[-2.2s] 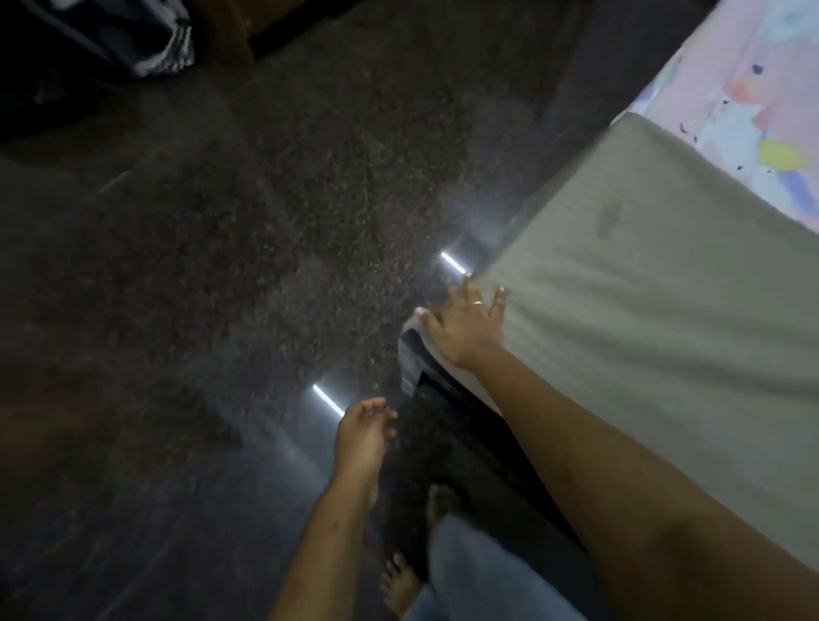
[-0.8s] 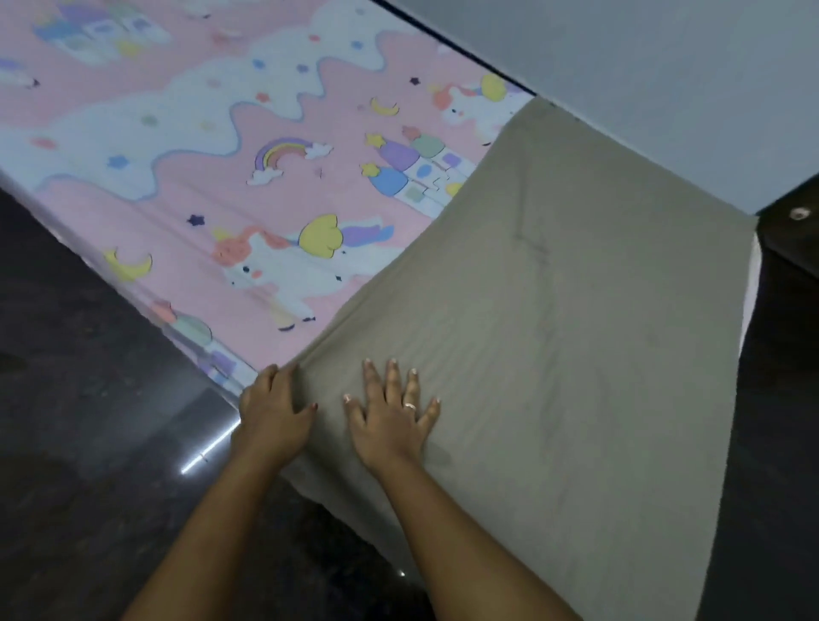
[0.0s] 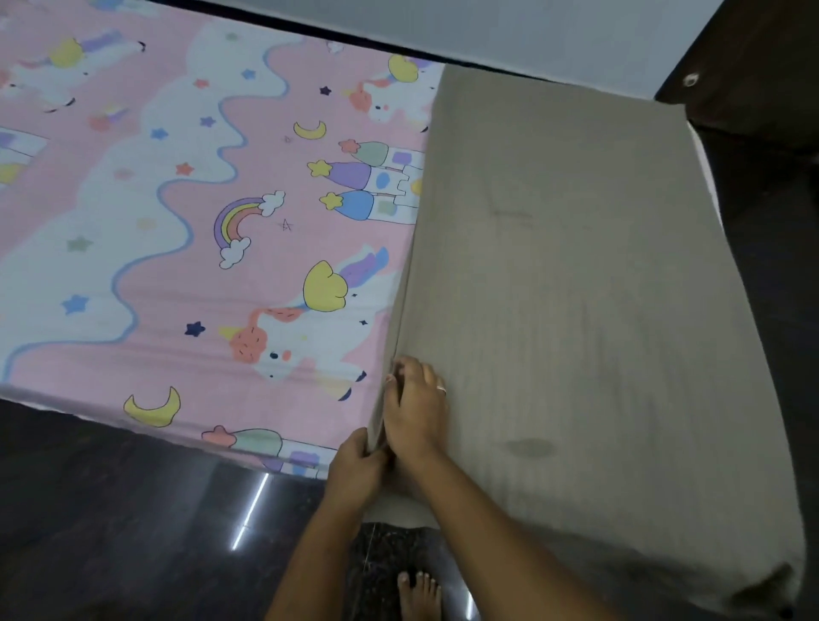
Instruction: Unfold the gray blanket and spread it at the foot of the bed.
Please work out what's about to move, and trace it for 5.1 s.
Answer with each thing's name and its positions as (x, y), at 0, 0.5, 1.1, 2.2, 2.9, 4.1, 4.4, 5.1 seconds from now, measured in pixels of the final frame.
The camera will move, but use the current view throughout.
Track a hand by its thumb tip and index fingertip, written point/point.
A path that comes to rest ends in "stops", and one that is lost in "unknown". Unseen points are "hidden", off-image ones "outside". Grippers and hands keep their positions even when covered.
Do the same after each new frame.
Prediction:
gray striped blanket: (576, 307) (553, 295) (544, 303) (540, 268) stops
left hand: (385, 442)/(386, 451) (343, 453)/(342, 458) (326, 486)/(345, 431) (486, 434)/(478, 395) (463, 397)/(453, 361) (429, 313)/(407, 292) (435, 309)/(409, 287) (664, 361)/(612, 350)
right hand: (395, 377)/(398, 361) (366, 413)/(384, 377) (556, 479)/(591, 461) (496, 435)/(501, 397) (468, 384)/(469, 350) (641, 268)/(660, 253) (463, 316)/(461, 292) (670, 333)/(647, 312)

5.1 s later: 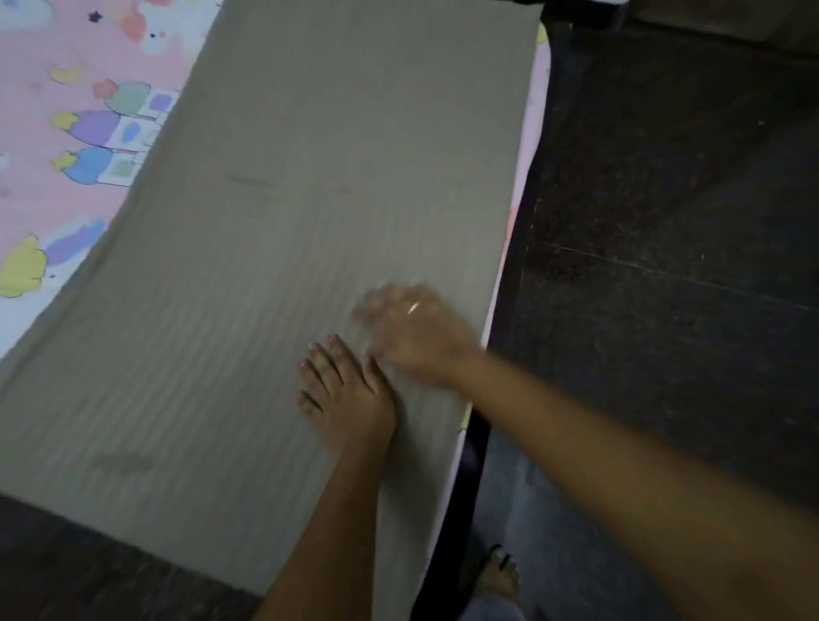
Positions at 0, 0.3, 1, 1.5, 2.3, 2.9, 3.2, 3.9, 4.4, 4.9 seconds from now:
left hand: (366, 366)/(333, 347) (366, 369)/(328, 343) (375, 256)/(338, 241) (358, 201)/(325, 190) (278, 239)/(241, 228) (227, 266)/(180, 269) (227, 239)/(192, 229) (216, 187)/(170, 205) (273, 109)/(236, 116) (277, 119)/(240, 118)
right hand: (384, 331)/(379, 301) (413, 292)/(399, 262) (443, 158)/(429, 143) (390, 181)/(368, 172) (310, 136)/(287, 118) (229, 265)/(196, 265) (260, 77)/(246, 59) (217, 108)/(198, 95) (254, 97)/(229, 92) (247, 65)/(222, 40)

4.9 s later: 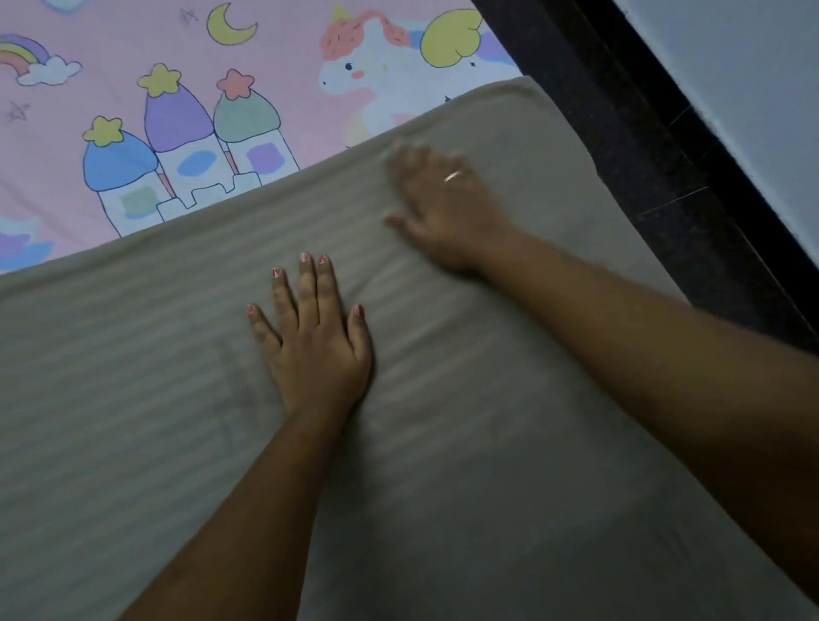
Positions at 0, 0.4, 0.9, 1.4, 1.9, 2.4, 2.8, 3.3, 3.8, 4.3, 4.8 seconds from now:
gray striped blanket: (358, 442) (363, 433) (300, 417) stops
left hand: (355, 309)/(320, 262) (354, 310)/(319, 262) (374, 328)/(342, 280) (456, 448)/(423, 382) (519, 476)/(472, 396) (549, 502)/(507, 416) (537, 572)/(517, 486) outside/(167, 549) outside outside outside
right hand: (390, 211)/(398, 150) (563, 176)/(602, 152) (532, 303)/(544, 250) (509, 398)/(518, 336) (536, 465)/(544, 401) (715, 467)/(742, 413) (782, 514)/(813, 480) (350, 507)/(385, 422) (285, 409)/(344, 359) outside outside

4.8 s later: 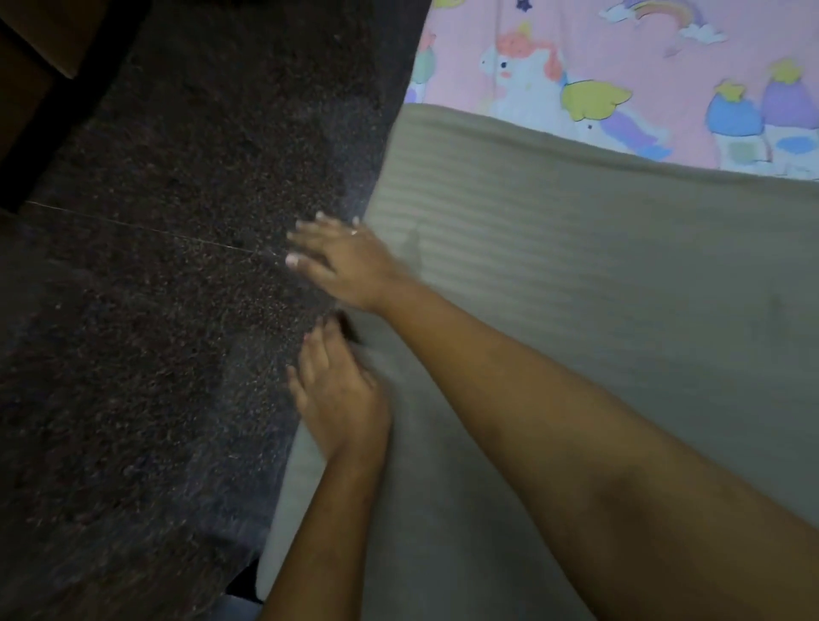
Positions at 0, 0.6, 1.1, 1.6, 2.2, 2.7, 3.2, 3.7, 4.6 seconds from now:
gray striped blanket: (627, 352) (627, 352) (627, 352) (627, 352) (627, 352) (605, 349) (615, 363) (675, 401) (624, 398)
left hand: (348, 356)/(331, 322) (577, 253)/(558, 207) (531, 211)/(526, 174) (474, 177)/(463, 133) (364, 239)/(352, 220) (355, 252)/(372, 271) (340, 297)/(338, 304) (315, 421)/(321, 412) (344, 424)/(363, 376)
right hand: (289, 261)/(288, 238) outside (602, 168)/(655, 158) (455, 141)/(462, 104) (379, 155)/(390, 114) (324, 202)/(341, 183) (275, 258)/(277, 244) (302, 370)/(327, 335) (422, 502)/(451, 457)

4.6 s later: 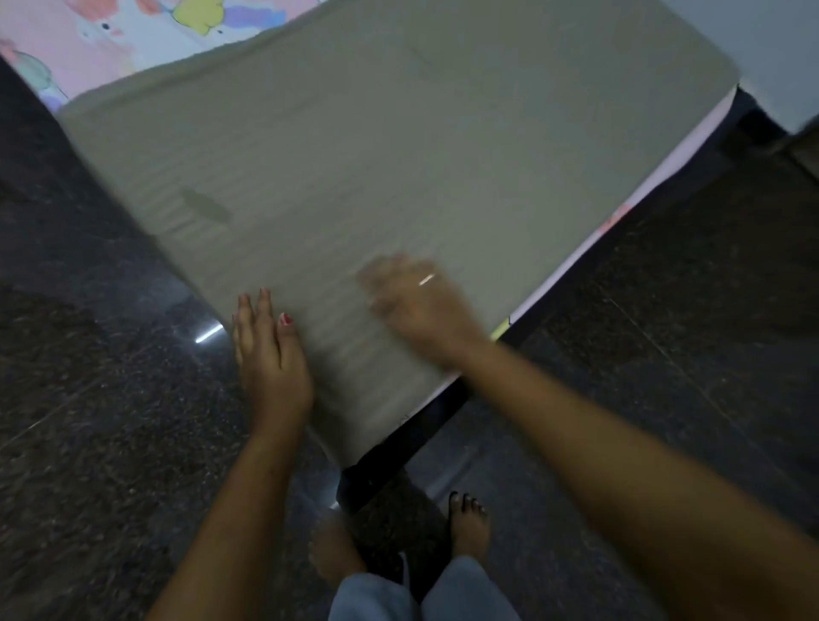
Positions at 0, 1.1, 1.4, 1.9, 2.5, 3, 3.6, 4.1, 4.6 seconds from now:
gray striped blanket: (435, 166) (435, 166) (435, 166) (435, 166) (394, 174) (370, 167) stops
left hand: (282, 316)/(260, 289) (90, 339)/(83, 328) (23, 318)/(21, 301) outside (38, 116)/(46, 122) (37, 88)/(55, 105) (18, 63)/(14, 84) (25, 86)/(21, 81) (28, 68)/(52, 77)
right hand: (371, 299)/(362, 274) (221, 275)/(240, 230) (199, 214)/(216, 181) (75, 263)/(77, 232) (116, 226)/(86, 161) (38, 104)/(55, 75) outside outside outside

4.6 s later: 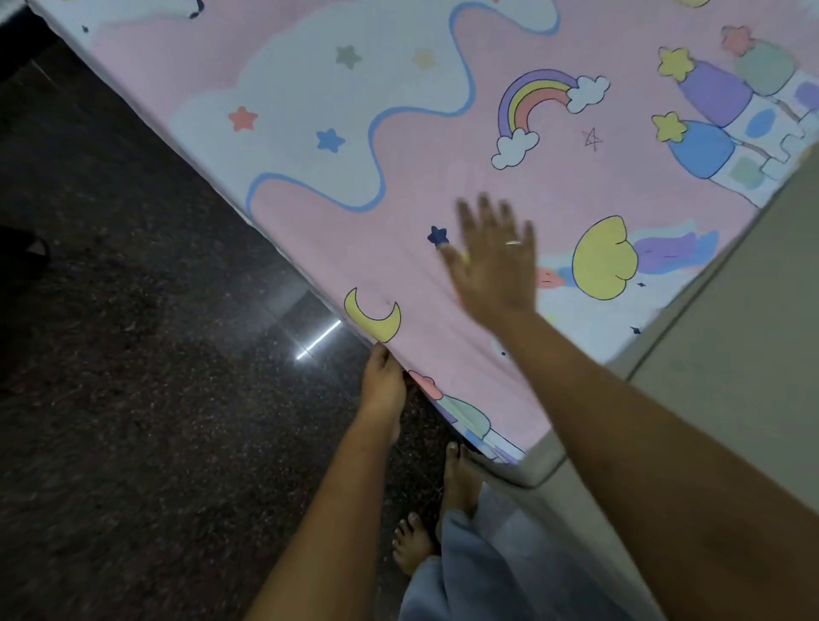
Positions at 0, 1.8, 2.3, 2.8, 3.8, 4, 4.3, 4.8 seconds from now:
left hand: (401, 348)/(408, 339) (429, 400)/(426, 395) (271, 286)/(248, 273) (212, 149)/(203, 117) (167, 22)/outside (167, 1)/outside (146, 4)/outside outside
right hand: (447, 245)/(465, 205) (551, 307)/(571, 267) (348, 333)/(353, 280) (240, 223)/(270, 183) (283, 47)/(299, 33) (434, 7)/(479, 8) (171, 25)/(201, 15) (318, 5)/(359, 6)

